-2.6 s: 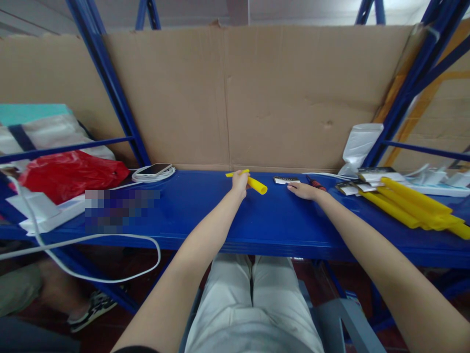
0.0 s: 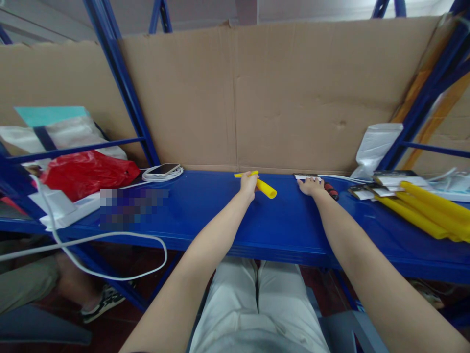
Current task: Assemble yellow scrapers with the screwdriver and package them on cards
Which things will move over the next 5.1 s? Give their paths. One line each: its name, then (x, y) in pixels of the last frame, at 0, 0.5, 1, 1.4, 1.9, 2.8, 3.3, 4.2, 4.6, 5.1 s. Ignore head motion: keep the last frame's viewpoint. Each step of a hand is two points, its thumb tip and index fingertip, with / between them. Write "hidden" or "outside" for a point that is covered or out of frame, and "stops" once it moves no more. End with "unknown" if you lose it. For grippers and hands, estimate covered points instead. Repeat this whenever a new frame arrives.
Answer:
red and black screwdriver: (328, 188) (328, 188) (330, 187) (332, 186) (333, 185) (314, 178) (311, 184) (301, 185) (297, 186) (303, 173)
left hand: (258, 176)/(253, 169) (260, 177)/(250, 170) (262, 179)/(256, 170) (265, 181)/(265, 174) stops

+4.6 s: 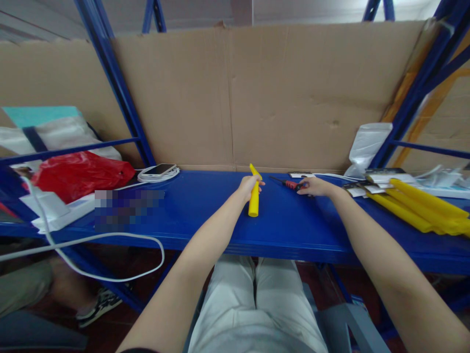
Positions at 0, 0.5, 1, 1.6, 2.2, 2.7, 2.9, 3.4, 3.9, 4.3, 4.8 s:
red and black screwdriver: (292, 184) (297, 172) (296, 167) stops
right hand: (297, 191)/(296, 188) (311, 159)/(313, 165) (313, 155)/(316, 161) (312, 154)/(317, 161) (314, 152)/(314, 162) (306, 155)/(308, 164) (306, 155)/(310, 163) (307, 154)/(312, 160) (308, 153)/(312, 160) stops

